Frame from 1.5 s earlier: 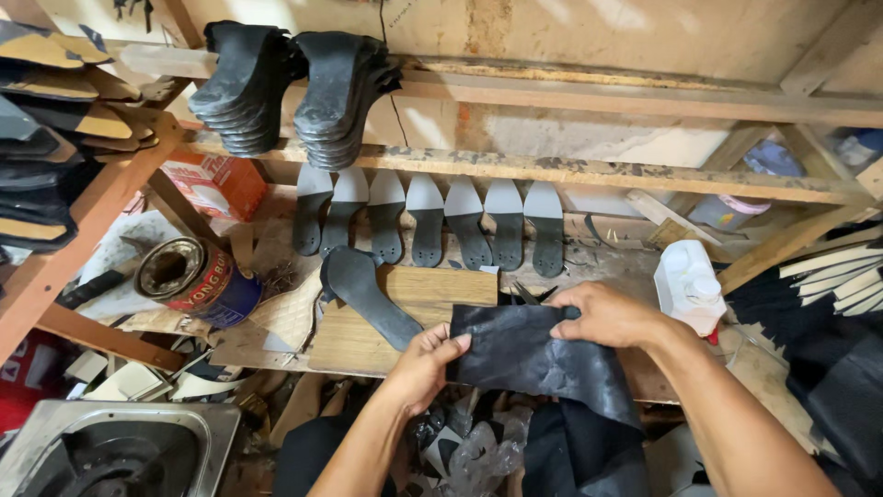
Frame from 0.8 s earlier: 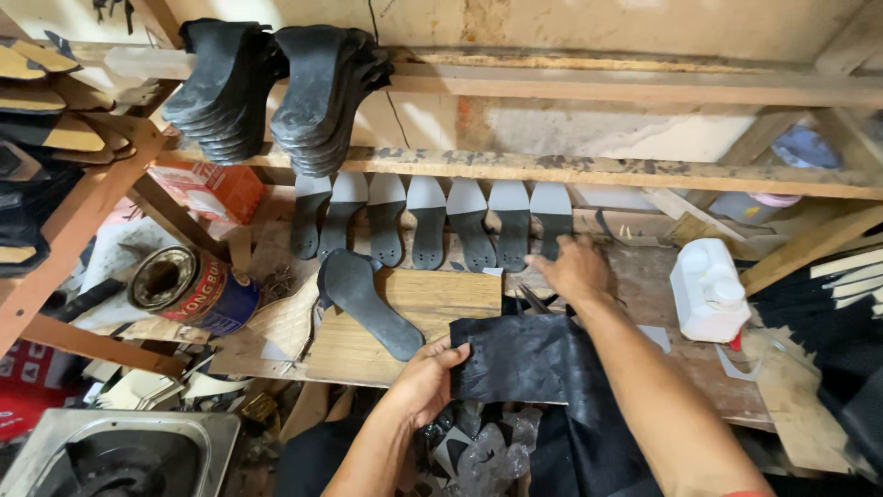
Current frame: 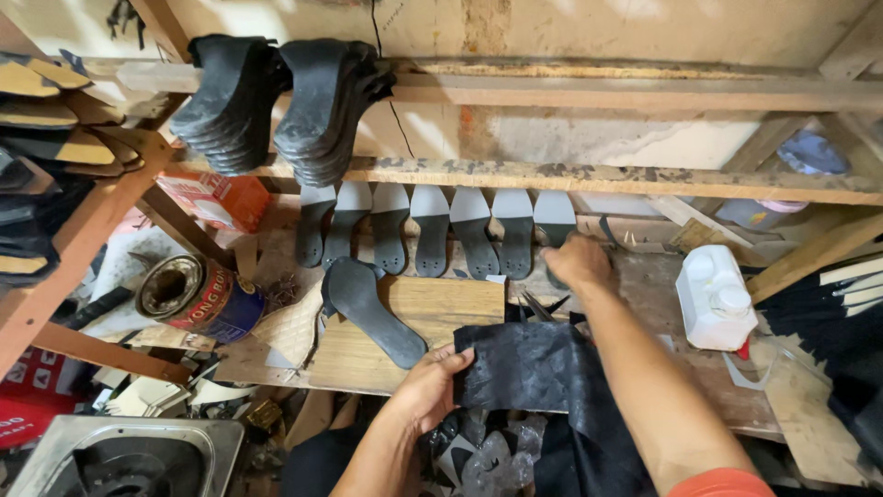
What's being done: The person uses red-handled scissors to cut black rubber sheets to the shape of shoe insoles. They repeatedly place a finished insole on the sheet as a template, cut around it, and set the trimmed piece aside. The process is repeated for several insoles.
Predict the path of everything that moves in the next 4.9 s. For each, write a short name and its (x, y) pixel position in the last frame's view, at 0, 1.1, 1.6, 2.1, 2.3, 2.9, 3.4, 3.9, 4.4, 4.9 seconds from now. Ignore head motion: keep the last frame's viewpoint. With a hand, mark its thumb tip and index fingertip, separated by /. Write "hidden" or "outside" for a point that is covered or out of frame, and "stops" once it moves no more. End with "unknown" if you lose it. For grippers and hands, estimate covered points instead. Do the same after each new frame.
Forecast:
black rubber sheet: (538, 370) (584, 393) (578, 398) (579, 396) (576, 395) (574, 392) (574, 394) (572, 397) (574, 406) (569, 409)
dark insole with grey toe: (556, 225) (519, 422) (498, 424) (495, 421) (494, 419) (493, 418) (493, 418) (488, 420) (480, 430) (464, 430)
left hand: (472, 351)/(486, 348) (471, 351)/(485, 345) (465, 355)/(477, 344) (457, 355)/(476, 346) (457, 352)/(475, 346) (456, 351)/(475, 345) (459, 345)/(479, 357) (480, 389)/(485, 371) (477, 408)/(483, 384) (467, 398)/(472, 381)
right hand: (538, 247)/(563, 245) (523, 471)/(513, 442) (505, 470)/(495, 445) (499, 467)/(496, 456) (496, 460)/(491, 444) (495, 460)/(498, 448) (496, 460)/(496, 443) (491, 460)/(485, 436) (518, 426)/(507, 415) (509, 494)/(500, 486)

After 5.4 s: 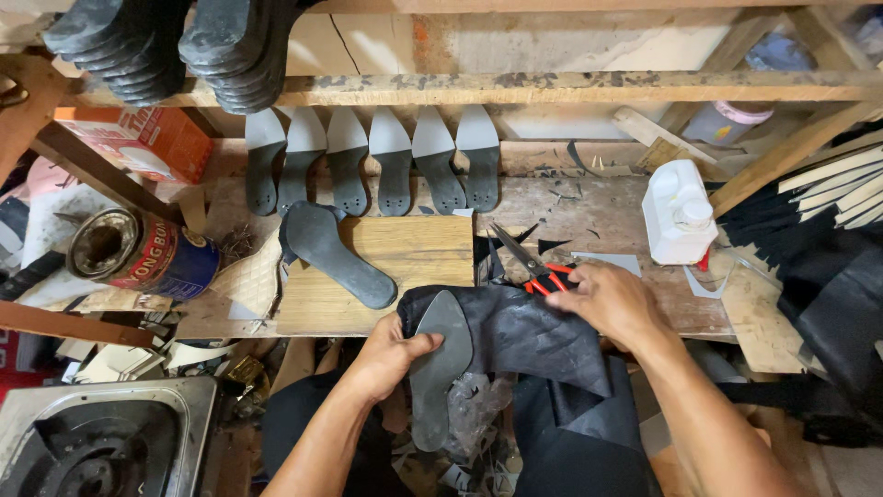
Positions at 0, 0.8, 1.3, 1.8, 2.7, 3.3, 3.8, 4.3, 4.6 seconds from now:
red-handled scissors: (538, 271) (602, 285) (501, 462) (494, 427) (492, 414) (493, 384) (485, 364) (494, 352) (497, 353)
left hand: (440, 337)/(445, 319) (448, 331)/(455, 312) (442, 337)/(450, 318) (439, 348)/(446, 324) (438, 351)/(446, 327) (440, 343)/(448, 320) (426, 323)/(432, 290) (436, 336)/(444, 310) (421, 328)/(427, 310)
right hand: (554, 305)/(575, 284) (600, 308)/(604, 307) (489, 487)/(492, 472) (486, 466)/(481, 462) (497, 433)/(476, 443) (497, 401)/(474, 410) (496, 384)/(473, 397) (499, 365)/(480, 390) (494, 386)/(485, 387)

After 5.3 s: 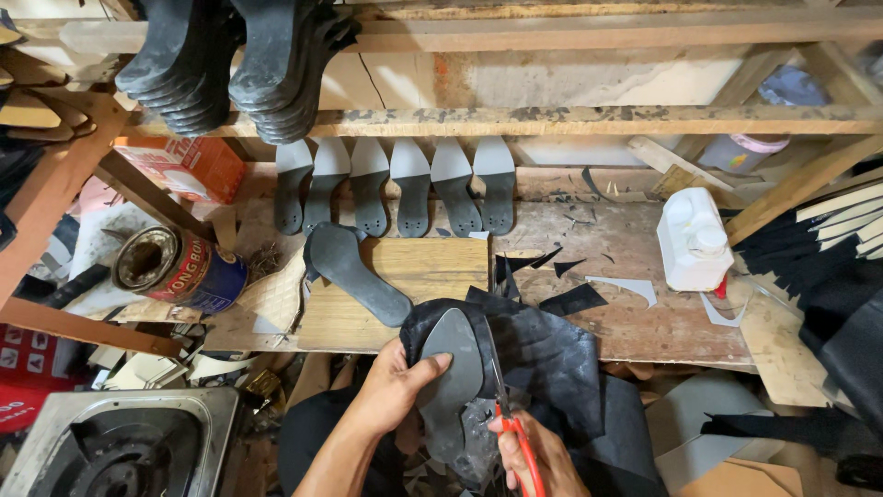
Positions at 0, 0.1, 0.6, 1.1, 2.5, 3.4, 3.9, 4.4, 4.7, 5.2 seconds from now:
black rubber sheet: (545, 356) (544, 358) (541, 358) (542, 357) (542, 357) (525, 352) (525, 352) (570, 344) (551, 340) (560, 360)
dark insole with grey toe: (448, 387) (448, 388) (444, 391) (445, 390) (438, 395) (396, 406) (472, 460) (467, 342) (424, 300) (416, 307)
red-handled scissors: (504, 405) (503, 406) (500, 406) (500, 403) (513, 405) (536, 446) (562, 387) (602, 342) (559, 354) (517, 414)
left hand: (446, 359)/(453, 337) (448, 360)/(456, 342) (444, 361)/(452, 338) (446, 364)/(456, 346) (445, 374)/(453, 364) (415, 391)/(443, 351) (480, 457)/(511, 399) (474, 440)/(482, 368) (451, 342)/(437, 311) (437, 337)/(432, 313)
right hand: (505, 436)/(492, 429) (503, 436)/(494, 432) (505, 442)/(496, 443) (504, 432)/(490, 430) (525, 432)/(507, 442) (557, 483)/(554, 482) (534, 464)/(513, 405) (546, 388)/(561, 357) (530, 404)/(540, 388) (520, 447)/(502, 437)

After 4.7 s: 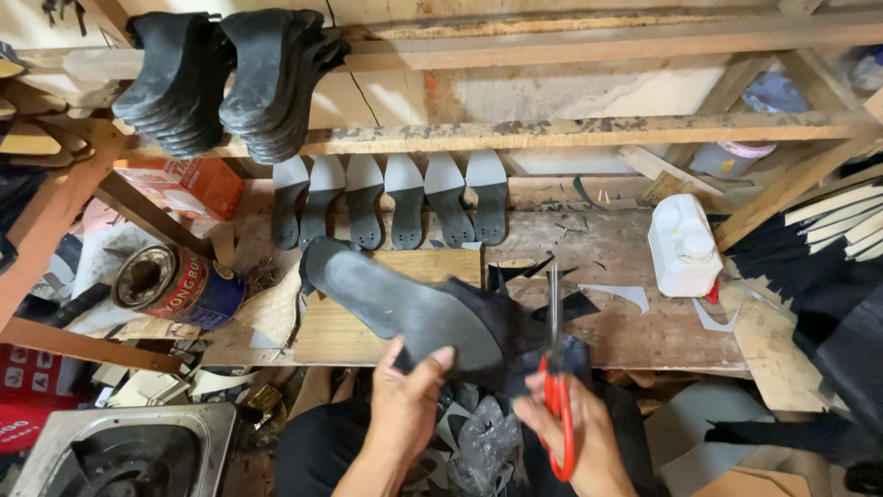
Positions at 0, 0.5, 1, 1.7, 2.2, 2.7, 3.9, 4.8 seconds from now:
black rubber sheet: (541, 348) (550, 368) (543, 366) (531, 360) (531, 366) (535, 370) (527, 369) (493, 377)
dark insole with grey toe: (417, 311) (409, 317) (408, 325) (402, 320) (411, 327) (427, 337) (428, 339) (443, 371)
red-handled scissors: (555, 362) (515, 423) (513, 412) (509, 425) (516, 429) (513, 417) (522, 424) (528, 399)
left hand: (444, 351)/(430, 321) (430, 347)/(424, 324) (429, 355)/(423, 331) (413, 349)/(415, 322) (423, 363)/(422, 331) (437, 386)/(443, 350) (424, 395)/(434, 347) (415, 373)/(425, 348)
right hand: (527, 412)/(537, 397) (517, 457)/(500, 446) (520, 446)/(502, 444) (521, 471)/(510, 466) (524, 463)/(514, 464) (523, 453)/(508, 458) (538, 462)/(523, 463) (538, 423)/(525, 431)

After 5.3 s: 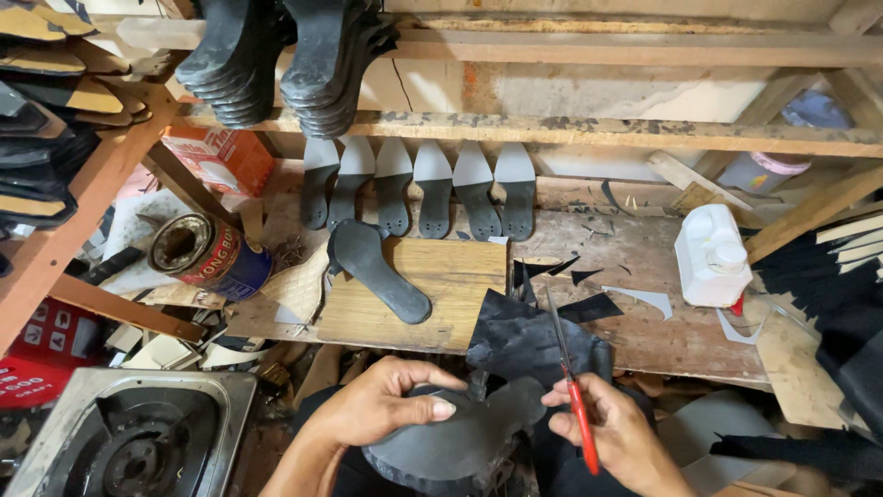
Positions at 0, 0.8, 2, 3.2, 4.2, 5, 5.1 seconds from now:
dark insole with grey toe: (453, 436) (444, 358) (460, 384) (504, 411) (460, 364) stops
red-handled scissors: (570, 378) (545, 409) (618, 326) (640, 341) stops
left hand: (446, 411)/(461, 393) (428, 357)/(431, 333) (451, 385)/(457, 373) (495, 393)/(491, 388) (462, 394)/(469, 368) (460, 386)/(466, 360) (462, 382)/(469, 356)
right hand: (551, 421)/(551, 387) (524, 449)/(556, 405) (604, 351)/(630, 363) (508, 386)/(513, 375) (534, 309)/(541, 280) (430, 275)/(428, 242) (423, 289)/(423, 249)

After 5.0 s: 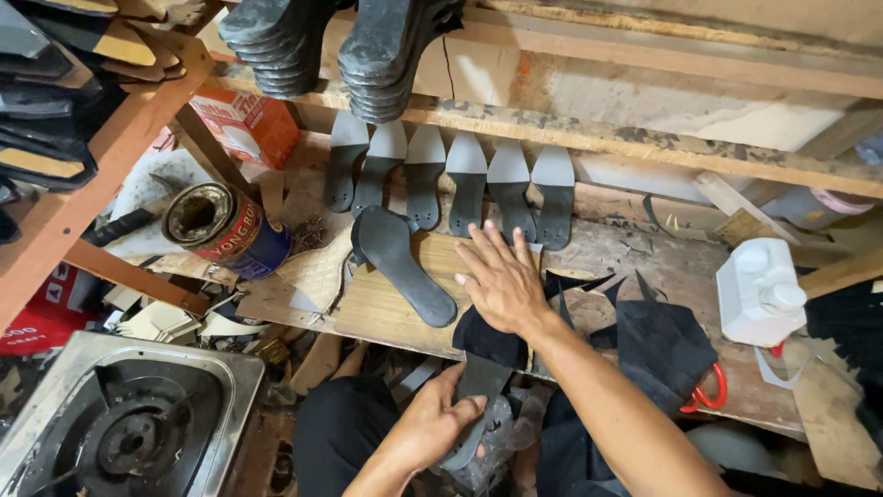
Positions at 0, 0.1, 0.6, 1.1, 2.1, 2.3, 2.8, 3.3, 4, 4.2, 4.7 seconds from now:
black rubber sheet: (662, 351) (662, 351) (662, 351) (662, 351) (662, 351) (662, 351) (662, 351) (662, 351) (662, 351) (662, 351) (657, 373)
dark insole with grey toe: (480, 380) (480, 377) (481, 377) (472, 375) (502, 393) (499, 413) (484, 385) (397, 252) (375, 269) (390, 277) (394, 275)
left hand: (485, 403)/(491, 374) (488, 399)/(495, 371) (483, 401)/(480, 366) (476, 399)/(478, 370) (502, 442)/(493, 388) (489, 406)/(488, 386) (459, 353)/(468, 356) (371, 275)/(361, 274) (374, 278)/(367, 279) (375, 280)/(367, 283) (423, 312)/(418, 304)
right hand: (459, 277)/(460, 241) (450, 292)/(455, 248) (476, 342)/(470, 278) (471, 338)/(470, 290) (540, 386)/(541, 370) (534, 403)/(540, 410) (505, 440)/(485, 380) (414, 298)/(417, 250) (405, 316)/(412, 284) (485, 313)/(490, 290) (686, 361)/(708, 333)

